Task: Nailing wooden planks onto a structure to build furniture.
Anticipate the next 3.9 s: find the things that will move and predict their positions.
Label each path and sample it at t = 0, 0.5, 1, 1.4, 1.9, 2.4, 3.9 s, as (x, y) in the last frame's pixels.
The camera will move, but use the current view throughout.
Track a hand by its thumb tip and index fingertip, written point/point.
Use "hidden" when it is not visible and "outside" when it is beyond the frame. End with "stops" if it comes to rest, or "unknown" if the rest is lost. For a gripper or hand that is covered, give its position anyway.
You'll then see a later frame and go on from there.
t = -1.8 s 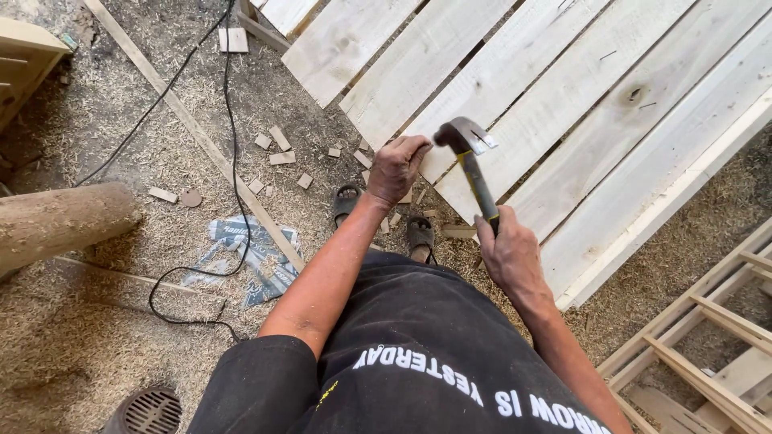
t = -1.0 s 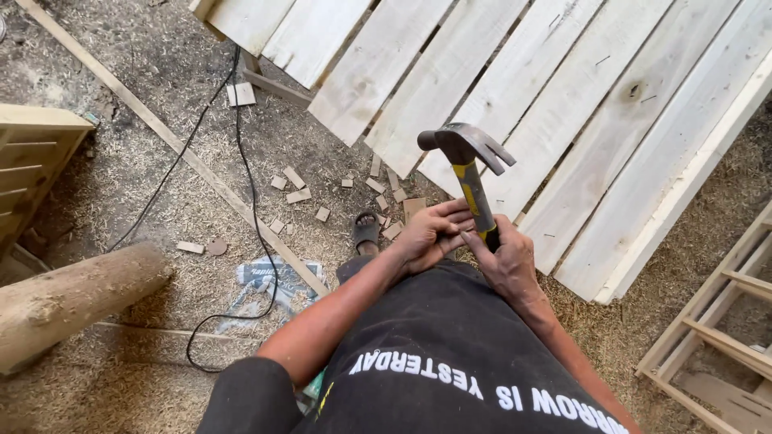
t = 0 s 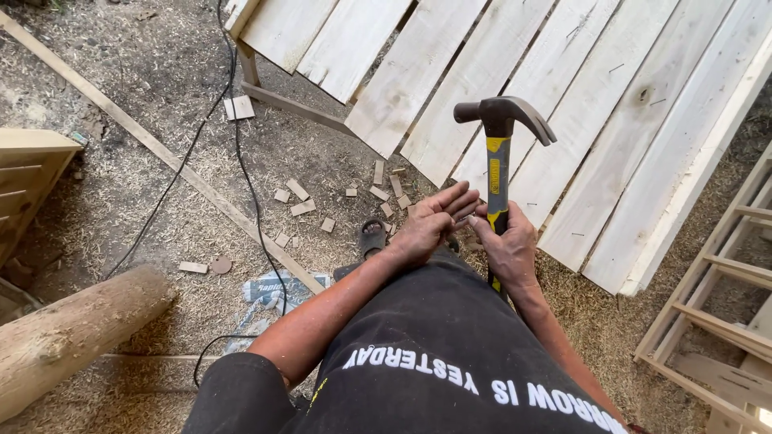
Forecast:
claw hammer with yellow and gray handle: (497, 175) (497, 182) (516, 187) (510, 192) (467, 184) (478, 183) (476, 160)
left hand: (449, 224)/(463, 183) (457, 230)/(465, 209) (432, 174)/(435, 171) (438, 142)/(435, 142) (439, 153)/(438, 150) (439, 220)/(450, 182) (379, 139)/(379, 142)
right hand: (475, 217)/(482, 211) (479, 221)/(488, 220) (495, 224)/(503, 223) (496, 224)/(502, 223) (482, 216)/(488, 223) (472, 226)/(479, 223) (441, 196)/(445, 194)

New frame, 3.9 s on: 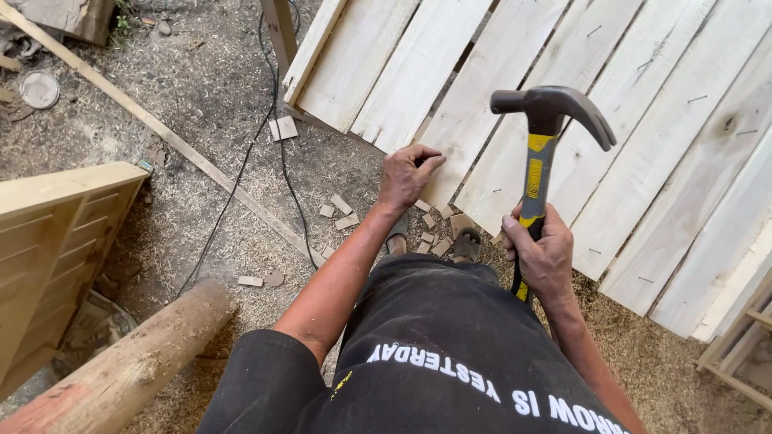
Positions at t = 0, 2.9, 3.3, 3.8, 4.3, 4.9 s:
claw hammer with yellow and gray handle: (537, 176) (569, 188) (569, 188) (659, 217) (644, 226) (443, 187)
right hand: (510, 221)/(512, 218) (720, 21)/(714, 25) (539, 166)/(537, 166) (654, 253)/(684, 250) (607, 281)/(626, 287) (414, 229)/(423, 234)

